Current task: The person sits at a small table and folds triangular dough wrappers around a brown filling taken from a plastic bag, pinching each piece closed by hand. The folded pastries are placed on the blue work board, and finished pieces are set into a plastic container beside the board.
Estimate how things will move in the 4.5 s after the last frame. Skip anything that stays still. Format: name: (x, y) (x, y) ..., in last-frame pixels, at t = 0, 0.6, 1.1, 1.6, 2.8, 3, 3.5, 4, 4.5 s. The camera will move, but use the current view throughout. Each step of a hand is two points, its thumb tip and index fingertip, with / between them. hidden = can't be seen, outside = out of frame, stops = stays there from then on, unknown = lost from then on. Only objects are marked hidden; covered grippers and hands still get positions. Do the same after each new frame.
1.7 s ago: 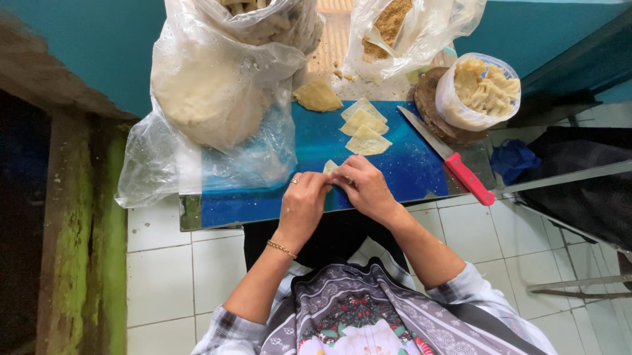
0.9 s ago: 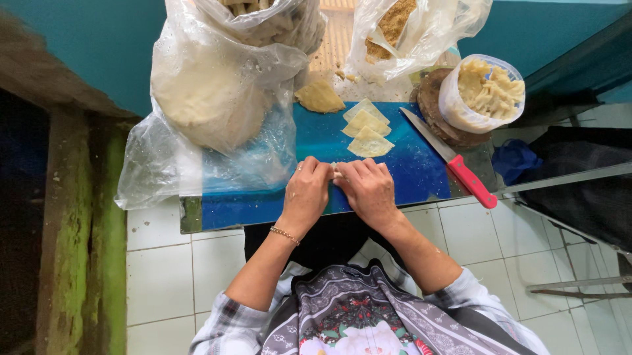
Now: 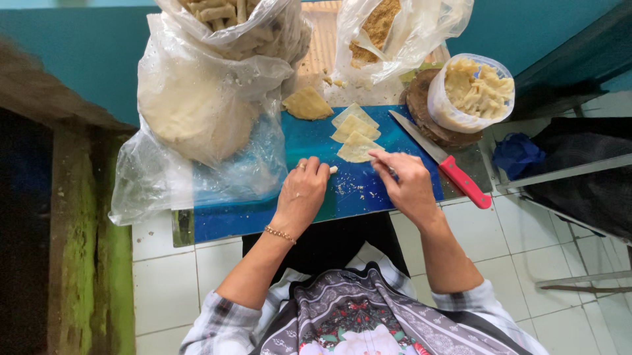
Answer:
triangular dough wrapper: (358, 149) (358, 149) (360, 149) (325, 155) (296, 197) (329, 191) (320, 204) (319, 204) (313, 204)
left hand: (326, 177)/(321, 179) outside (348, 161)/(339, 155) (321, 154)/(314, 145) (294, 193)/(289, 181) (325, 187)/(323, 177) (310, 213)/(309, 206) (301, 213)/(301, 206) (301, 212)/(301, 205)
right hand: (375, 166)/(371, 154) (390, 137)/(387, 125) (376, 150)/(384, 147) (372, 158)/(373, 144) (342, 197)/(337, 165) (349, 165)/(334, 155) (355, 188)/(344, 181) (331, 187)/(328, 185) (326, 199)/(319, 196)

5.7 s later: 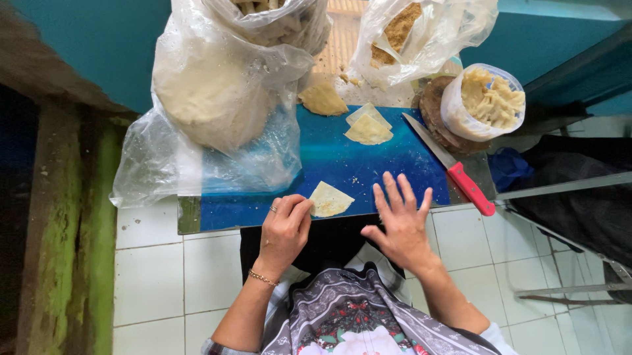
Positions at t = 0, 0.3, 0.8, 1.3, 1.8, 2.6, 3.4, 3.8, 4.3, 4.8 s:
small white plastic spoon: (386, 46) (386, 46) (386, 46) (386, 46) (385, 48) (386, 44) (346, 188) (337, 199) (340, 196) (404, 36)
left hand: (306, 210)/(309, 202) (305, 211)/(309, 204) (306, 211)/(309, 202) (306, 212)/(310, 203) (308, 211)/(311, 203) (306, 211)/(309, 202) (307, 207)/(311, 197) (318, 215)/(328, 201) (318, 220)/(326, 204) (309, 213)/(303, 203)
right hand: (360, 229)/(375, 186) (350, 215)/(361, 174) (386, 199)/(358, 185) (356, 211)/(328, 198) (390, 45)/(398, 47) (394, 43)/(391, 44) (364, 194)/(360, 187) (360, 208)/(350, 199) (364, 203)/(355, 195) (407, 40)/(412, 34)

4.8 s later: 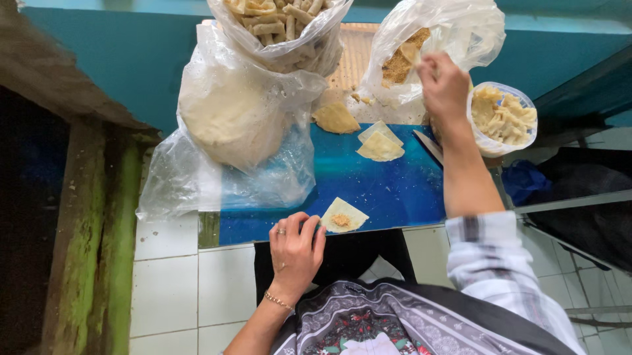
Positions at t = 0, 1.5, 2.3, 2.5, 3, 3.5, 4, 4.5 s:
triangular dough wrapper: (343, 216) (338, 209) (335, 209) (336, 208) (364, 213) stops
small white plastic spoon: (415, 57) (397, 68) stops
left hand: (323, 228)/(317, 219) (330, 227)/(335, 221) (329, 218)/(330, 216) (331, 215)/(328, 214) (361, 229)/(362, 223) (356, 219)/(354, 218) (354, 224)/(358, 222) (351, 224)/(362, 219)
right hand: (417, 60)/(422, 55) (342, 232)/(341, 217) (341, 220)/(342, 215) (343, 215)/(344, 210) (370, 224)/(369, 220) (363, 231)/(368, 222) (394, 201)/(392, 193) (482, 148)/(488, 140)

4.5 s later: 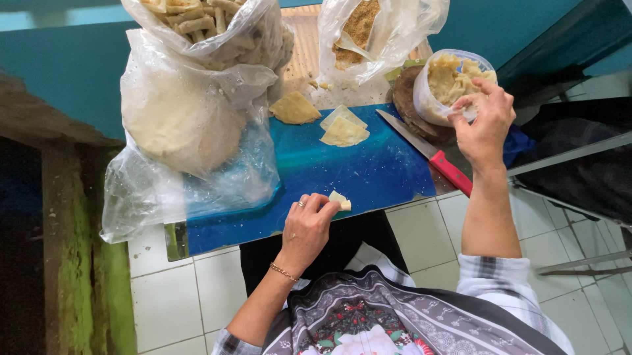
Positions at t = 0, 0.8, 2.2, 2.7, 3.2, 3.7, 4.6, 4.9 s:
triangular dough wrapper: (340, 201) (340, 202) (330, 197) (331, 169) hidden hidden hidden hidden
triangular dough wrapper: (345, 132) (345, 132) (345, 132) (345, 132) (345, 132) (342, 131) (338, 172) (346, 192)
pale triangular dough wrapper: (343, 115) (343, 115) (343, 115) (343, 115) (343, 115) (340, 119) (337, 155) (346, 160)
left hand: (327, 213)/(337, 207) (328, 213)/(336, 207) (329, 202)/(327, 196) (323, 171)/(314, 176) (279, 85)/(276, 90) (333, 125)/(325, 121) (323, 160)/(322, 159) (326, 159)/(325, 159)
right hand: (450, 118)/(455, 108) (392, 180)/(372, 169) (341, 210)/(334, 196) (344, 185)/(349, 152) (358, 134)/(362, 129) (347, 125)/(355, 120) (343, 164)/(346, 159) (363, 191)/(365, 184)

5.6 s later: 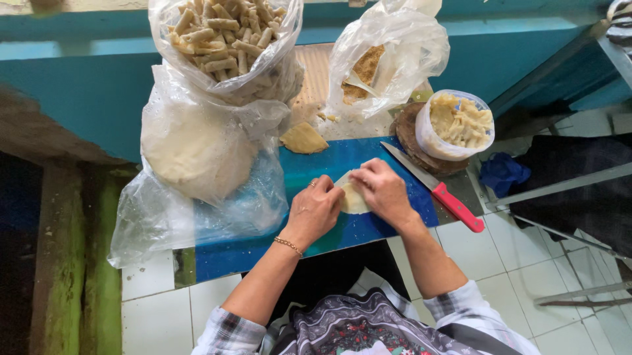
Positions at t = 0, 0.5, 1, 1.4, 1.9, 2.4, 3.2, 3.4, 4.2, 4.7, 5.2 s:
triangular dough wrapper: (353, 197) (356, 198) (359, 198) (356, 197) (358, 200) (358, 200) (355, 199) (355, 200) (346, 197) (348, 197) (353, 221)
small white plastic spoon: (359, 84) (354, 80) (364, 86) (373, 91) (367, 192) (365, 194) (377, 89) (368, 76) (357, 86) stops
left hand: (338, 200)/(338, 198) (338, 197)/(336, 195) (338, 196)/(339, 195) (335, 192)/(335, 191) (343, 204)/(351, 197) (343, 210)/(350, 202) (335, 199)/(332, 198) (333, 198)/(328, 197) (326, 199)/(319, 195) (336, 196)/(331, 195) (342, 223)/(338, 222)
right hand: (353, 179)/(354, 173) (361, 80)/(364, 77) (365, 64)/(369, 66) (386, 89)/(385, 91) (376, 191)/(376, 188) (373, 195)/(375, 191) (389, 91)/(389, 98) (362, 83)/(372, 64) (361, 205)/(367, 200) (357, 201)/(362, 195) (364, 224)/(366, 215)

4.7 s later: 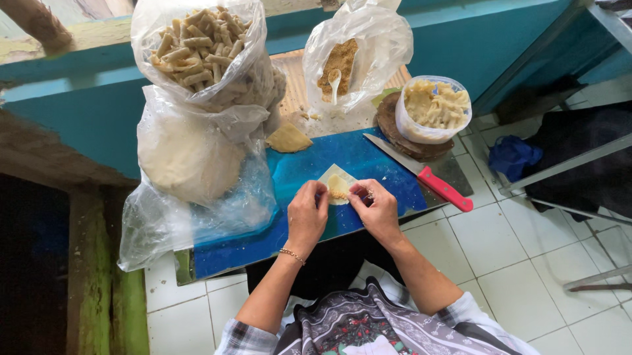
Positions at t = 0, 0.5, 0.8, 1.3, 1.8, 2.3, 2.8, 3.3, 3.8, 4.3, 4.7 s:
triangular dough wrapper: (338, 190) (344, 213) (344, 208) (344, 206) (344, 205) (347, 214) (347, 213) (348, 211) (349, 208) (353, 212) (350, 224)
left hand: (327, 191)/(322, 191) (334, 217)/(330, 215) (345, 224)/(344, 216) (344, 222)/(340, 218) (337, 210)/(333, 208) (341, 222)/(339, 224) (344, 221)/(344, 219) (338, 220)/(342, 217) (339, 214)/(342, 212) (342, 214)/(345, 210) (337, 230)/(343, 223)
right hand: (349, 194)/(353, 188) (356, 215)/(358, 206) (354, 221)/(357, 201) (349, 222)/(346, 213) (344, 222)/(345, 211) (349, 221)/(352, 217) (351, 219)/(354, 214) (357, 216)/(351, 207) (355, 213)/(350, 204) (396, 171)/(397, 155) (432, 139)/(438, 131)

